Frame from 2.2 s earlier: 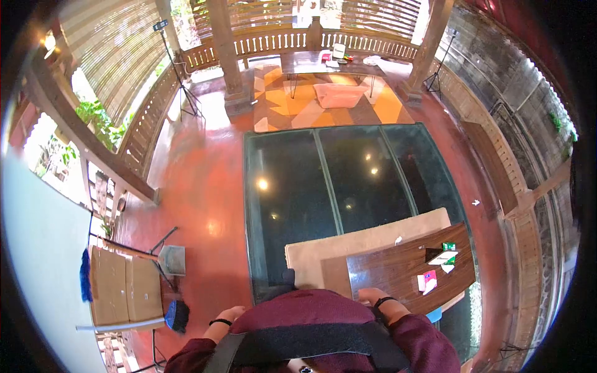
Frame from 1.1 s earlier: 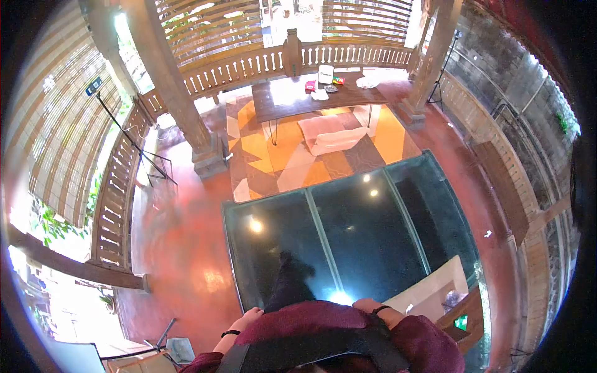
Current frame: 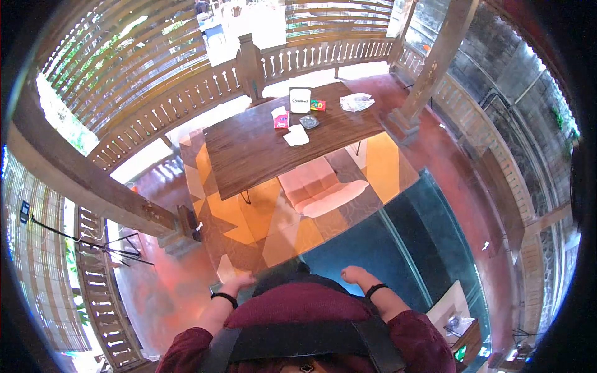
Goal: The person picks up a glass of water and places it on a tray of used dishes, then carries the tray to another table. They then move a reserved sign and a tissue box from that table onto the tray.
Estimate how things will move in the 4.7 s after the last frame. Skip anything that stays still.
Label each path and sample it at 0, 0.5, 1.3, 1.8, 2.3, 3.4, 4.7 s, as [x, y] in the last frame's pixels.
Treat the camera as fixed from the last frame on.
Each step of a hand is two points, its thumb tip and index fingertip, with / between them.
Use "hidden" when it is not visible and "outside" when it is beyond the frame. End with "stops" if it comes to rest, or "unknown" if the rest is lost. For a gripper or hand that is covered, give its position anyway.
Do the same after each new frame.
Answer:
square glass ashtray: [309, 121] [309, 121] [309, 121] [309, 120] [311, 117] [329, 177] outside
left hand: [255, 283]/[252, 281] [251, 209]/[248, 211] [287, 132]/[286, 133] [279, 138]/[277, 139] [283, 134]/[282, 135] [312, 173]/[315, 174] outside
right hand: [344, 276]/[342, 275] [325, 209]/[324, 211] [309, 140]/[310, 141] [309, 128]/[309, 131] [315, 124]/[314, 125] [331, 194]/[332, 195] outside

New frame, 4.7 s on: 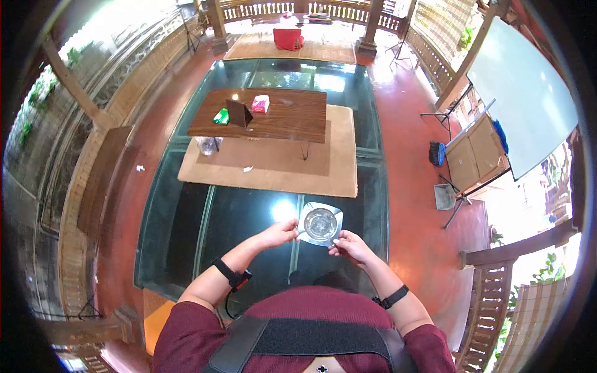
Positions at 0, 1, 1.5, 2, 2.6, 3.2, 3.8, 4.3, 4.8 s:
square glass ashtray: [320, 224] [371, 98] [362, 63] [371, 42] [350, 25] [339, 14] [336, 9] [328, 4] [326, 4]
left hand: [298, 233]/[302, 230] [358, 102]/[359, 102] [351, 61]/[352, 62] [363, 42]/[363, 41] [345, 26]/[344, 26] [334, 14]/[334, 14] [333, 8]/[333, 9] [324, 3]/[324, 4] [322, 2]/[322, 4]
right hand: [336, 240]/[334, 239] [382, 109]/[380, 109] [373, 69]/[372, 70] [381, 45]/[378, 46] [359, 24]/[356, 25] [346, 13]/[343, 13] [343, 9]/[342, 9] [334, 3]/[333, 4] [331, 4]/[330, 4]

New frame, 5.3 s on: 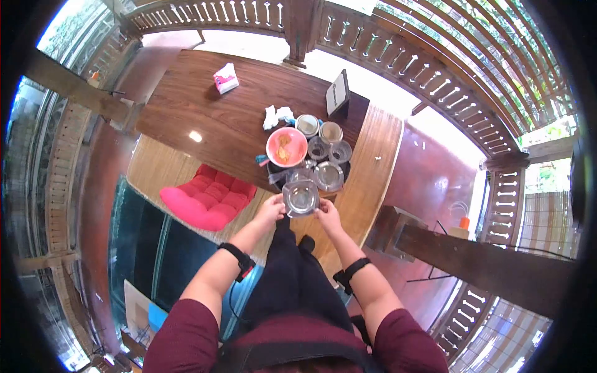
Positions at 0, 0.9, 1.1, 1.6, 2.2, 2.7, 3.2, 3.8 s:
square glass ashtray: [301, 197] [301, 182] [300, 182] [301, 183] [301, 183] [301, 183] [302, 187] [302, 190]
left hand: [284, 205]/[286, 195] [289, 189]/[287, 179] [288, 188]/[287, 180] [281, 209]/[283, 207] [258, 243]/[255, 237] [268, 202]/[265, 197] [271, 182]/[267, 175] [269, 177]/[267, 177]
right hand: [316, 209]/[318, 201] [313, 191]/[317, 183] [312, 192]/[317, 182] [305, 206]/[308, 212] [343, 249]/[343, 247] [351, 181]/[353, 181] [348, 163]/[350, 157] [350, 165]/[350, 157]

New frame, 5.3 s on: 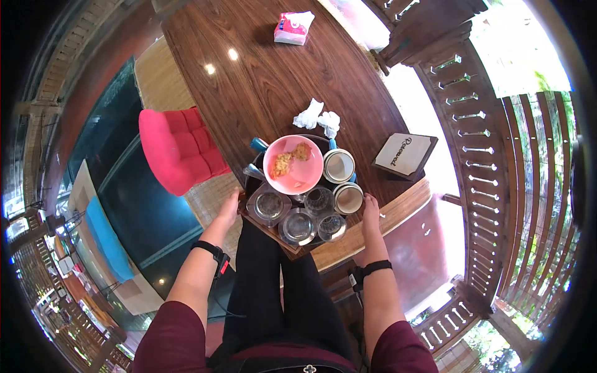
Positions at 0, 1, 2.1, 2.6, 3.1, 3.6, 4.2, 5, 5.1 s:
square glass ashtray: [268, 204] [263, 203] [263, 202] [260, 202] [262, 207] [228, 228] [128, 275] [55, 267] [50, 259]
round black tray loaded with used dishes: [300, 191] [297, 193] [295, 192] [292, 193] [292, 198] [261, 220] [142, 271] [51, 256] [46, 247]
left hand: [237, 187]/[244, 190] [230, 206]/[248, 205] [252, 223]/[252, 215] [249, 222]/[251, 215] [249, 228]/[249, 217] [222, 247]/[221, 235] [129, 294]/[128, 281] [51, 280]/[59, 273] [47, 272]/[54, 266]
right hand: [369, 197]/[365, 193] [355, 180]/[351, 174] [351, 184]/[347, 178] [348, 175]/[340, 174] [348, 180]/[340, 181] [321, 192]/[304, 195] [171, 235]/[166, 236] [43, 210]/[46, 216] [39, 202]/[42, 208]

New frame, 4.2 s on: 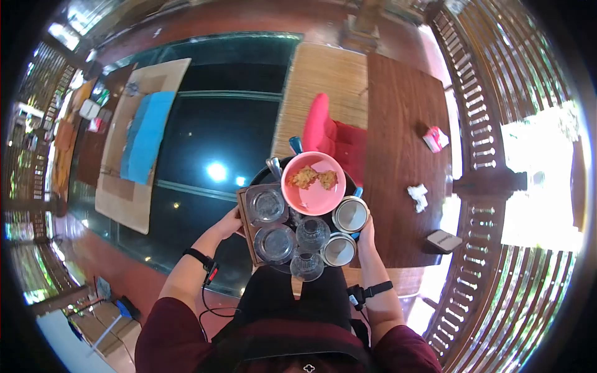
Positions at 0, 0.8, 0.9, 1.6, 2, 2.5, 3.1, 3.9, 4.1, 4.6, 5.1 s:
square glass ashtray: [267, 205] [132, 115] [127, 101] [122, 43] [137, 24] [149, 11] [145, 4] [143, 4] [145, 4] [156, 4] [164, 9]
round black tray loaded with used dishes: [303, 214] [154, 105] [148, 89] [136, 33] [149, 15] [161, 3] outside outside [151, 0] [162, 4] [167, 7]
left hand: [251, 220]/[252, 207] [113, 127]/[133, 130] [110, 114]/[128, 117] [111, 50]/[119, 53] [128, 32]/[134, 33] [141, 18]/[147, 18] [138, 9]/[143, 10] stops
right hand: [369, 210]/[356, 207] [222, 73]/[210, 79] [209, 58]/[200, 65] [175, 13]/[171, 18] outside/[176, 3] outside outside outside outside outside/[172, 2] [177, 8]/[176, 9]

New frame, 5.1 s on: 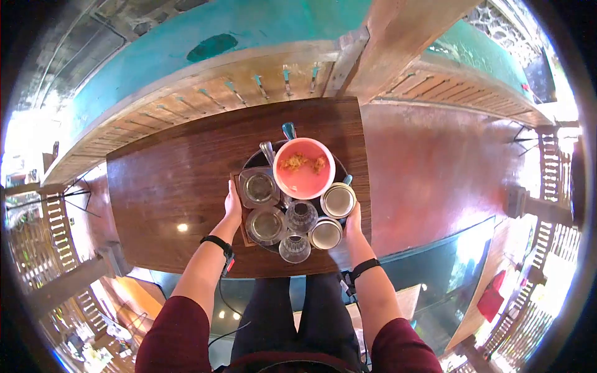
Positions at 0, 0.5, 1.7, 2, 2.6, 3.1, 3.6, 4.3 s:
round black tray loaded with used dishes: [295, 200] [292, 193] [303, 219] [303, 219] [303, 219] hidden hidden hidden
left hand: [230, 181]/[243, 187] [231, 176]/[231, 180] [250, 311]/[249, 300] outside outside/[359, 370] outside [427, 359]/[427, 355] outside
right hand: [354, 197]/[342, 195] [351, 198]/[342, 197] [325, 317]/[326, 309] outside/[347, 367] outside outside outside outside

